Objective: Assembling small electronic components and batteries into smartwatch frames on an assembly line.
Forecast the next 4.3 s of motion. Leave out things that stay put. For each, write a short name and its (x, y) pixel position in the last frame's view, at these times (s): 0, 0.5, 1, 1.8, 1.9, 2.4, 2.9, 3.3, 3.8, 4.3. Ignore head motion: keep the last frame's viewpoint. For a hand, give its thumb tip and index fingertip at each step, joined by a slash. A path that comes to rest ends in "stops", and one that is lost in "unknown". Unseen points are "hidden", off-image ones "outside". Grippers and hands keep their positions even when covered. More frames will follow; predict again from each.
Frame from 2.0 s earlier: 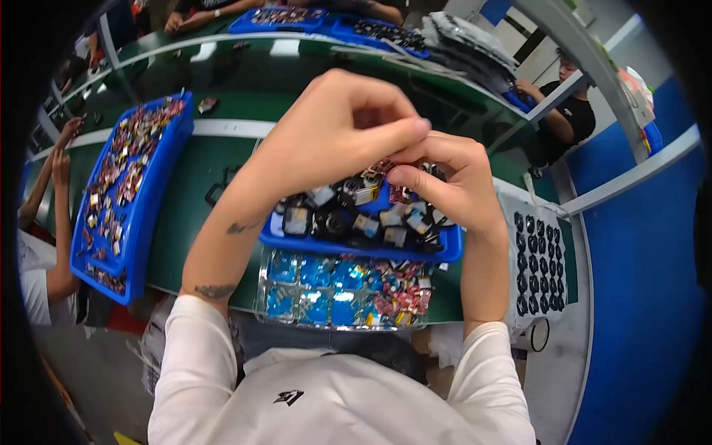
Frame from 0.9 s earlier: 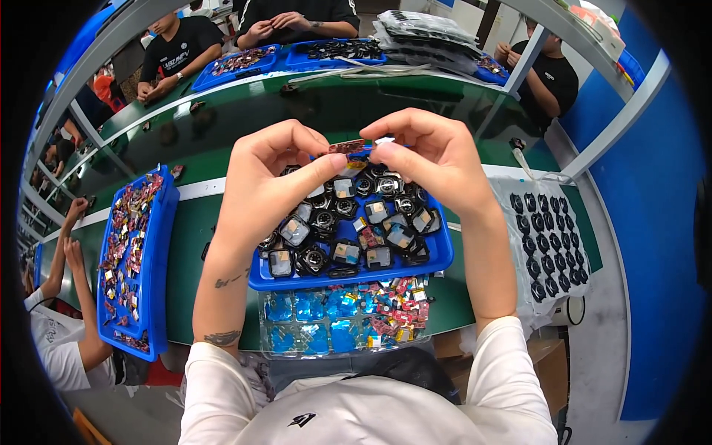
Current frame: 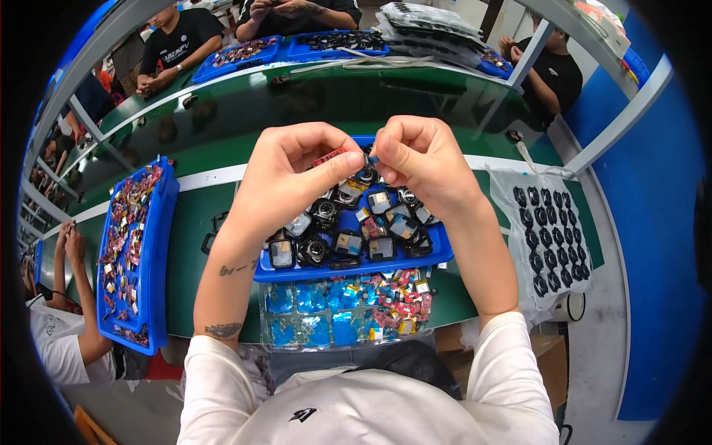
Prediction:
red circuit board with battery: (328, 158) (308, 144) (295, 137) hidden hidden hidden (368, 137) (368, 122) (453, 128) (525, 143)
black smartwatch frame: hidden hidden (368, 144) (361, 136) (361, 136) (365, 132) (385, 130) (377, 117) (455, 125) (527, 142)
left hand: (360, 158)/(357, 157) (341, 140)/(341, 136) (332, 129)/(327, 130) (340, 136)/(339, 136) (339, 135)/(338, 135) (350, 138)/(349, 130) (357, 139)/(356, 140) (340, 120)/(321, 125) (272, 92)/(269, 103) (283, 107)/(279, 115)
right hand: (379, 138)/(382, 160) (391, 178)/(382, 160) (361, 151)/(369, 146) (352, 144)/(350, 124) (352, 144)/(350, 124) (370, 124)/(364, 116) (373, 125)/(381, 115) (386, 113)/(384, 91) (456, 119)/(458, 117) (531, 138)/(531, 143)

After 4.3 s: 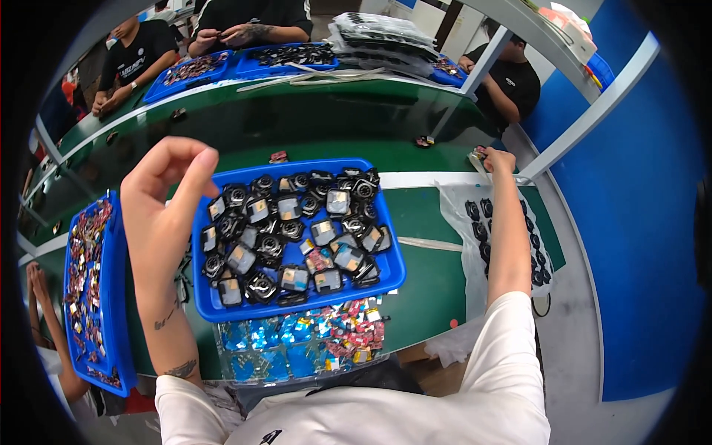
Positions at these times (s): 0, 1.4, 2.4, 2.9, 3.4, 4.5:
red circuit board with battery: (478, 154) (469, 168) stops
black smartwatch frame: (481, 152) (469, 168) stops
red circuit board with battery: hidden hidden (272, 261) (278, 209) (282, 192) (250, 201)
left hand: (211, 154)/(209, 160) (237, 169)/(227, 190) (248, 202)/(244, 199) (262, 207)/(257, 203) (262, 207)/(267, 193) (279, 211)/(272, 194)
right hand: (485, 148)/(485, 153) (337, 308)/(339, 303) (282, 262)/(269, 244) (281, 230)/(272, 201) (300, 172)/(299, 147) (296, 179)/(294, 175)

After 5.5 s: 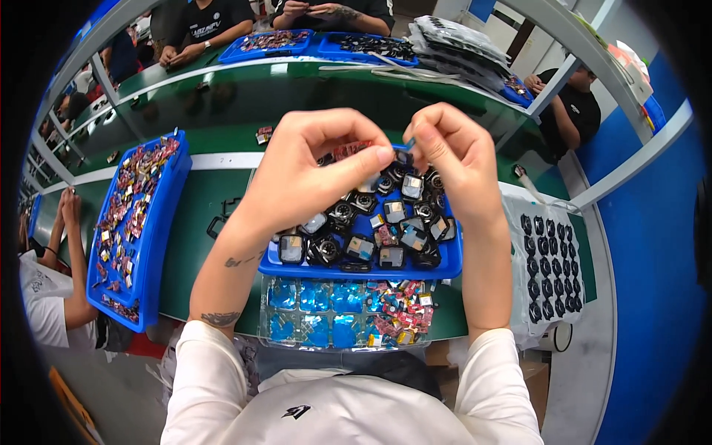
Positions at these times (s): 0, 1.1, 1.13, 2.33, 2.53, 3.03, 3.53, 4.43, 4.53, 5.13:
red circuit board with battery: (352, 150) (337, 143) (338, 144) (336, 143) (337, 143) (384, 128) (388, 123) (442, 110) (481, 99) (513, 163)
black smartwatch frame: hidden (390, 140) (390, 140) (373, 150) (373, 149) (398, 132) (396, 123) (435, 119) (478, 102) (513, 163)
left hand: (389, 154)/(385, 153) (363, 145)/(355, 148) (362, 147)/(355, 149) (355, 143)/(343, 143) (357, 139)/(348, 138) (367, 135)/(360, 136) (367, 124)/(361, 120) (354, 129)/(361, 111) (349, 121)/(357, 100) (348, 118)/(355, 95)
right hand: (414, 127)/(410, 137) (380, 140)/(364, 119) (379, 141)/(363, 118) (370, 149)/(356, 129) (370, 146)/(357, 127) (396, 123)/(389, 107) (392, 130)/(393, 111) (457, 113)/(443, 111) (495, 110)/(484, 107) (517, 172)/(512, 167)

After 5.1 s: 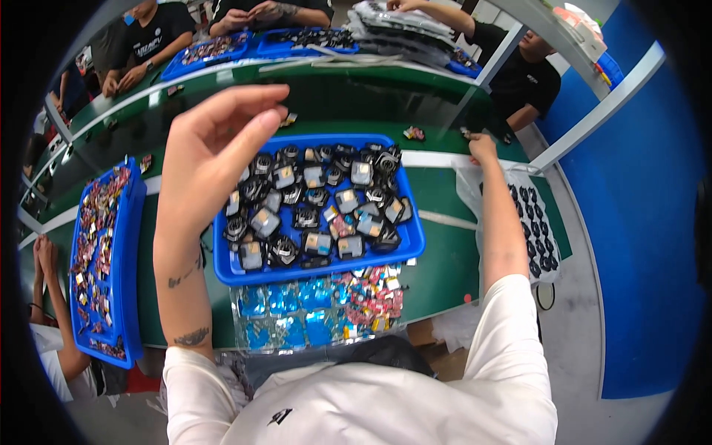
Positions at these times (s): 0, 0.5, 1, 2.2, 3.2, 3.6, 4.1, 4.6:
red circuit board with battery: (467, 133) (452, 137) (452, 137) (452, 137) hidden hidden hidden hidden
black smartwatch frame: (467, 133) (452, 137) (452, 137) (452, 137) hidden hidden hidden hidden
red circuit board with battery: hidden hidden (346, 272) (326, 119) (297, 148) (292, 144) (272, 133) (285, 141)
left hand: (277, 115)/(283, 90) (301, 124)/(273, 145) (284, 118)/(290, 134) (315, 137)/(307, 136) (304, 151)/(312, 136) (319, 148)/(317, 149) (305, 130)/(304, 132) (314, 138)/(315, 141)
right hand: (472, 142)/(467, 137) (357, 276)/(354, 268) (351, 279)/(361, 269) (348, 117)/(344, 98) (338, 135)/(334, 126) (347, 133)/(345, 127) (339, 126)/(331, 128) (341, 123)/(339, 132)

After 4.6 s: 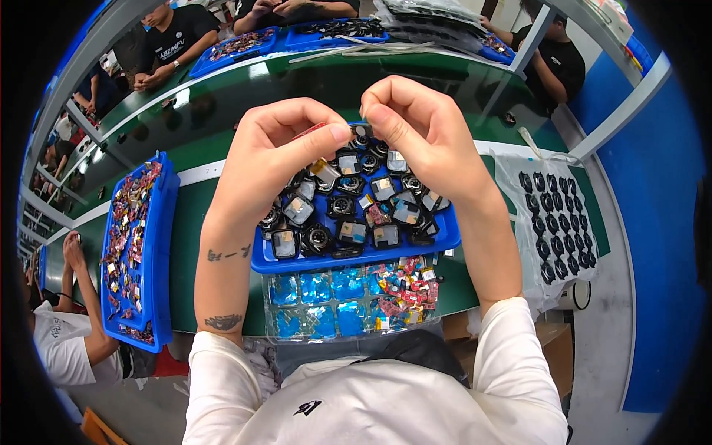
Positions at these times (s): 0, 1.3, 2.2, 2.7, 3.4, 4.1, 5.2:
red circuit board with battery: (311, 130) (311, 122) (345, 107) (358, 111) (345, 135) (484, 87) hidden
black smartwatch frame: hidden (354, 119) (362, 114) (373, 106) (369, 129) (484, 87) hidden
left hand: (340, 126)/(342, 129) (335, 119)/(334, 116) (339, 117)/(332, 114) (351, 122)/(349, 117) (336, 127)/(333, 123) (323, 110)/(334, 106) (347, 138)/(339, 139)
right hand: (368, 109)/(366, 119) (357, 120)/(347, 103) (372, 103)/(369, 93) (370, 107)/(374, 95) (358, 136)/(346, 119) (504, 92)/(493, 88) (400, 224)/(400, 213)

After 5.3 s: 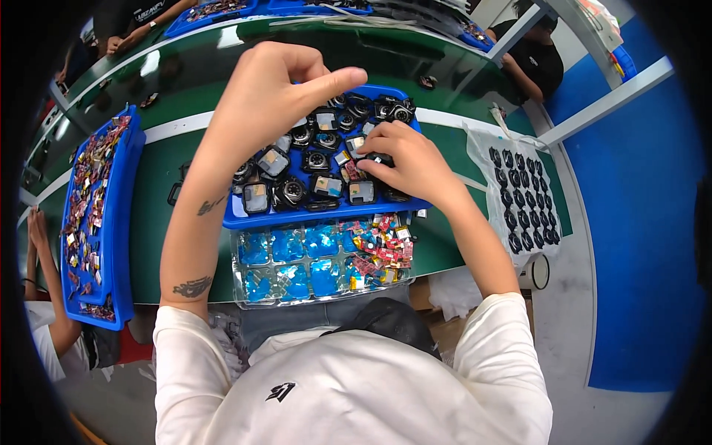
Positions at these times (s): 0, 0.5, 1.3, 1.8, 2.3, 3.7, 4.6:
red circuit board with battery: (352, 170) (353, 94) (356, 35) (351, 40) (362, 45) (321, 58) (315, 53)
left hand: (341, 82)/(324, 90) (291, 62)/(294, 73) (329, 47)/(323, 36) (324, 53)/(317, 50) (331, 64)/(345, 25) (346, 65)/(344, 65) (345, 67)/(343, 66)
right hand: (366, 166)/(370, 155) (359, 86)/(348, 72) (358, 60)/(358, 54) (368, 60)/(374, 54) (368, 58)/(362, 65) (379, 53)/(379, 46) (363, 130)/(360, 123)

